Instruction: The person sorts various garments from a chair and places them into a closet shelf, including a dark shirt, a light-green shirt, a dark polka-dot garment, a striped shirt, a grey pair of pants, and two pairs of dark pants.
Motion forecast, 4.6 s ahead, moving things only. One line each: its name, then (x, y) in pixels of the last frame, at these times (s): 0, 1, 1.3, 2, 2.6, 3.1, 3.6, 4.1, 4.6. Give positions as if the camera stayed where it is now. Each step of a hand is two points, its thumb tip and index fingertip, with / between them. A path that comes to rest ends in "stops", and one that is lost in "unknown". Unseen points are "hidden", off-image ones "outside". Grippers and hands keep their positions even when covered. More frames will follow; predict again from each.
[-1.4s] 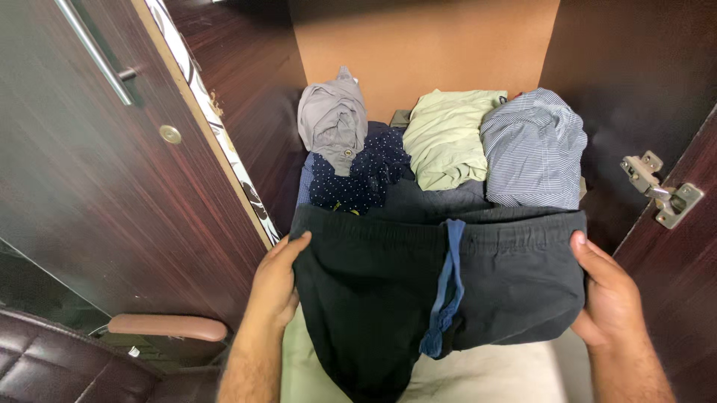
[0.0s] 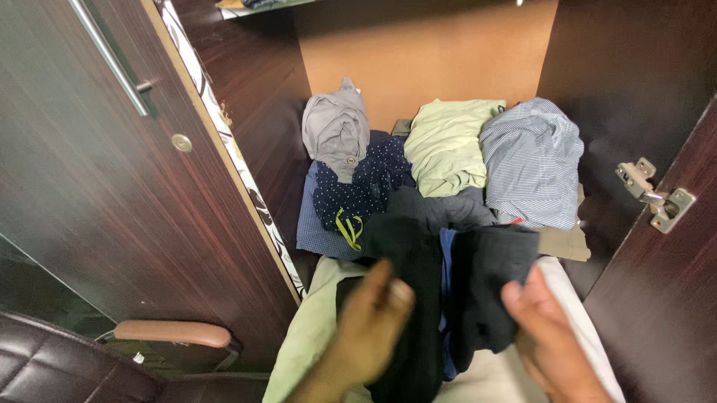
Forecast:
black pants with blue drawstring: (443, 302) (470, 318) (413, 306) (405, 302) (315, 310) (139, 365) outside outside outside
left hand: (395, 276)/(378, 260) (420, 309)/(429, 286) (359, 260)/(367, 248) (367, 279)/(366, 260) (279, 288)/(281, 269) (103, 363)/(111, 340) outside outside (143, 363)/(125, 354)
right hand: (514, 283)/(501, 251) (550, 297)/(518, 266) (482, 266)/(456, 267) (451, 291)/(445, 256) (369, 295)/(374, 260) (212, 328)/(213, 296) outside outside (160, 364)/(158, 342)

